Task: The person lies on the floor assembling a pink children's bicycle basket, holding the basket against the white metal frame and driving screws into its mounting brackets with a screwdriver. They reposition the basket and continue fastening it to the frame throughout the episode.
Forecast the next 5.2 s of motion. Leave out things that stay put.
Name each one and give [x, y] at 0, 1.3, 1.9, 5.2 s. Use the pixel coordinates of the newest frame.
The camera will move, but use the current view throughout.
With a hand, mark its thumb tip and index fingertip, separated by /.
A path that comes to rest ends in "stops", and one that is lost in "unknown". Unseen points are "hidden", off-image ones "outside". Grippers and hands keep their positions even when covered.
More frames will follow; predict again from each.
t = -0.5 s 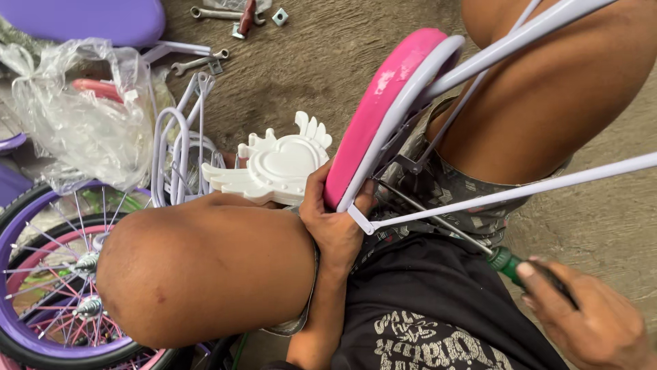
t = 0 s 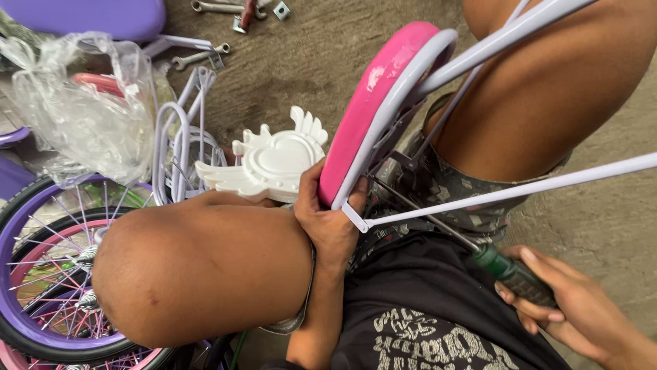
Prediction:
pink padded seat on white metal rack: [380, 115] [385, 118] [386, 115] [376, 92]
left hand: [362, 180]/[336, 160] [365, 181]/[340, 161] [365, 180]/[340, 159] [361, 155]/[337, 134]
right hand: [533, 277]/[509, 262] [512, 290]/[511, 257] [516, 306]/[521, 269] unknown

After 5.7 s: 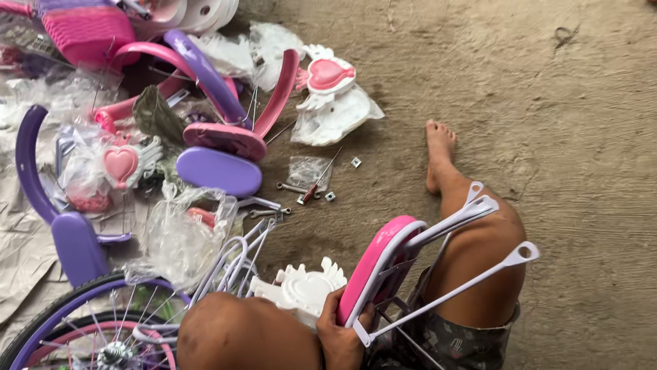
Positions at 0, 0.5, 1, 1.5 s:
left hand: [370, 305]/[354, 288] [370, 306]/[354, 292] [370, 319]/[352, 300] [369, 319]/[351, 301]

